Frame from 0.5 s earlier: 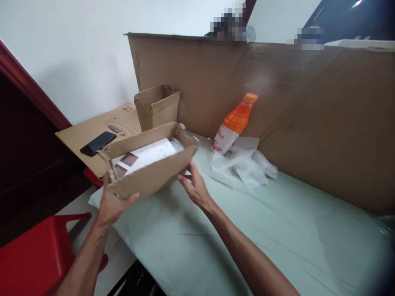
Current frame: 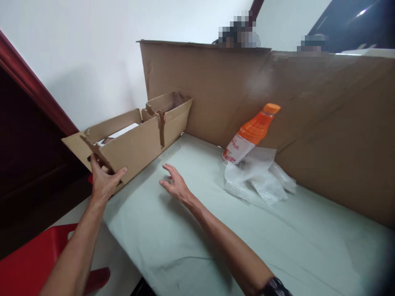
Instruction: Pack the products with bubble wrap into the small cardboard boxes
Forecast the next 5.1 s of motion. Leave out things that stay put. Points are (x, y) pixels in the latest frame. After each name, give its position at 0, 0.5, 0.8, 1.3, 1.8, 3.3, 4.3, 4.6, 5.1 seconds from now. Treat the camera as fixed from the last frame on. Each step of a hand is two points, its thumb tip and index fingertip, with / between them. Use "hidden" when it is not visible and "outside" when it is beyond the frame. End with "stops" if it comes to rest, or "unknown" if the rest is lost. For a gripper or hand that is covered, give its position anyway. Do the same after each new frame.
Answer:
large open cardboard box with white product carton: (125, 148) (154, 154) stops
small cardboard box with purple-edged white packs: outside outside outside outside outside (262, 267) (283, 246) (284, 205) (289, 207)
short bubble wrap sheet: (239, 177) (239, 177) (239, 177) (239, 177) (239, 177) (255, 187) outside outside outside
right hand: (159, 183)/(159, 166) (229, 244)/(221, 232) outside/(219, 280) outside outside (263, 183)/(252, 174) outside/(309, 264) (296, 240)/(294, 218) outside/(304, 294)

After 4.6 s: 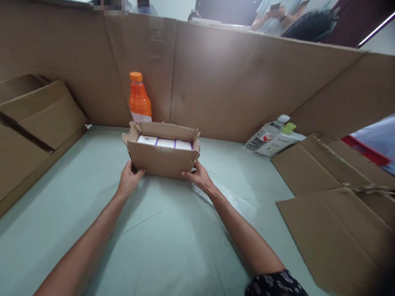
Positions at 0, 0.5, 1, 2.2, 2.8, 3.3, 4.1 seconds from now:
short bubble wrap sheet: (227, 200) (227, 213) (170, 226) (182, 263) (180, 247) (169, 228) (168, 227)
left hand: (145, 169)/(140, 162) (132, 235)/(130, 221) (147, 229)/(153, 216) (141, 245)/(148, 234) (151, 226)/(165, 212) (132, 237)/(141, 234) (141, 225)/(139, 224)
right hand: (182, 173)/(184, 158) (202, 205)/(196, 202) (159, 226)/(153, 216) (212, 236)/(208, 240) (201, 245)/(201, 238) (204, 248)/(192, 241) (194, 223)/(196, 224)

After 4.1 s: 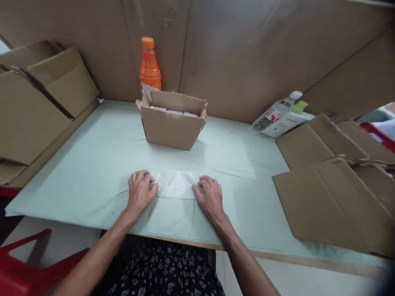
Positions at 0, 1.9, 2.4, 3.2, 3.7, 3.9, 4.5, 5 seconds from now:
small cardboard box with purple-edged white packs: (172, 122) (172, 122) (179, 121) (95, 121) (93, 95) (92, 94) (93, 98) (93, 98)
short bubble wrap sheet: (175, 184) (176, 108) (179, 112) (88, 115) (88, 86) (85, 84) (81, 97) (81, 97)
left hand: (152, 182)/(151, 182) (147, 100)/(148, 104) (167, 128)/(162, 115) (104, 150)/(81, 138) (108, 126)/(89, 118) (108, 127)/(91, 118) (109, 133)/(93, 124) (182, 197)/(187, 184)
right hand: (197, 185)/(199, 186) (216, 111)/(208, 113) (192, 134)/(196, 125) (122, 130)/(124, 120) (112, 122)/(116, 111) (112, 124)/(114, 114) (136, 169)/(134, 159) (217, 169)/(217, 159)

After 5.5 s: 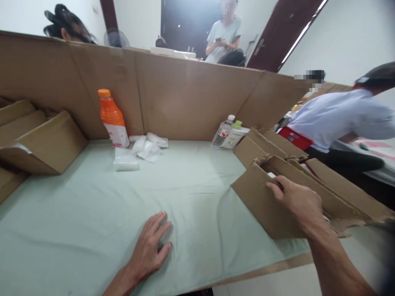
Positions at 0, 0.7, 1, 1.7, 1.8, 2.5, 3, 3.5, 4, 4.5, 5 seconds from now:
small cardboard box with white product carton: (281, 199) (167, 200) (161, 195) (147, 180) (148, 181) (139, 180) (138, 167) (137, 159) stops
long bubble wrap strip: (147, 149) (147, 149) (147, 149) (147, 149) (148, 148) (164, 161) (182, 175) (182, 175) (174, 189) (158, 236) (129, 246)
left hand: (164, 242)/(169, 224) (139, 236)/(133, 211) (138, 228)/(133, 213) (123, 210)/(119, 204) (123, 210)/(119, 202) (123, 209)/(116, 204) (122, 193)/(116, 189) (124, 182)/(119, 173) (137, 232)/(133, 217) (141, 240)/(141, 234) (110, 264)/(114, 248)
right hand: (268, 184)/(273, 189) (221, 195)/(217, 192) (197, 208)/(197, 197) unknown

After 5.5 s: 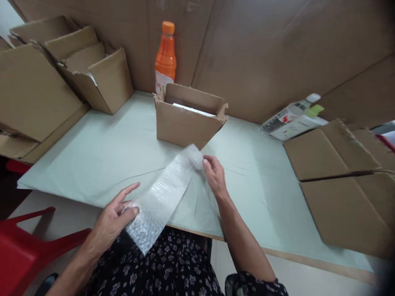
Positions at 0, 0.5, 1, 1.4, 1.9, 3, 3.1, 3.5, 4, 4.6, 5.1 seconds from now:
long bubble wrap strip: (165, 196) (174, 183) (173, 180) (175, 186) (173, 189) (170, 198) (169, 198) (165, 197) (170, 199) (178, 201) (178, 196)
left hand: (140, 206)/(140, 189) (153, 186)/(156, 179) (149, 202)/(152, 179) (160, 198)/(166, 188) (158, 200)/(166, 188) (159, 196)/(160, 186) (159, 196)/(161, 186) (158, 200)/(157, 180) (166, 196)/(163, 178) (176, 205)/(179, 196) (174, 201)/(176, 192)
right hand: (204, 162)/(200, 160) (184, 194)/(178, 192) (167, 206)/(160, 202) (178, 213)/(176, 201) (179, 208)/(177, 198) (169, 203)/(174, 186) (168, 203)/(174, 184) (168, 205)/(170, 196) (176, 200)/(177, 183) (183, 198)/(180, 191) (181, 199)/(178, 191)

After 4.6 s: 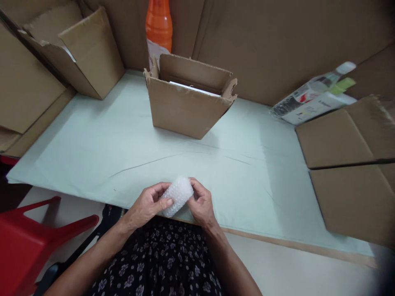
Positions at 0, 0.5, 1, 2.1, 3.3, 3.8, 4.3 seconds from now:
small cardboard box with white product carton: (187, 98) (187, 98) (187, 98) (188, 98) (226, 116) (120, 141) (87, 120)
long bubble wrap strip: (176, 196) (176, 191) hidden (160, 84) (194, 92) (85, 113) (61, 82)
left hand: (175, 199)/(178, 187) (172, 194)/(175, 184) (158, 91)/(163, 78) (154, 99)/(159, 98) (185, 119)/(184, 101) (75, 129)/(77, 123) (53, 115)/(57, 114)

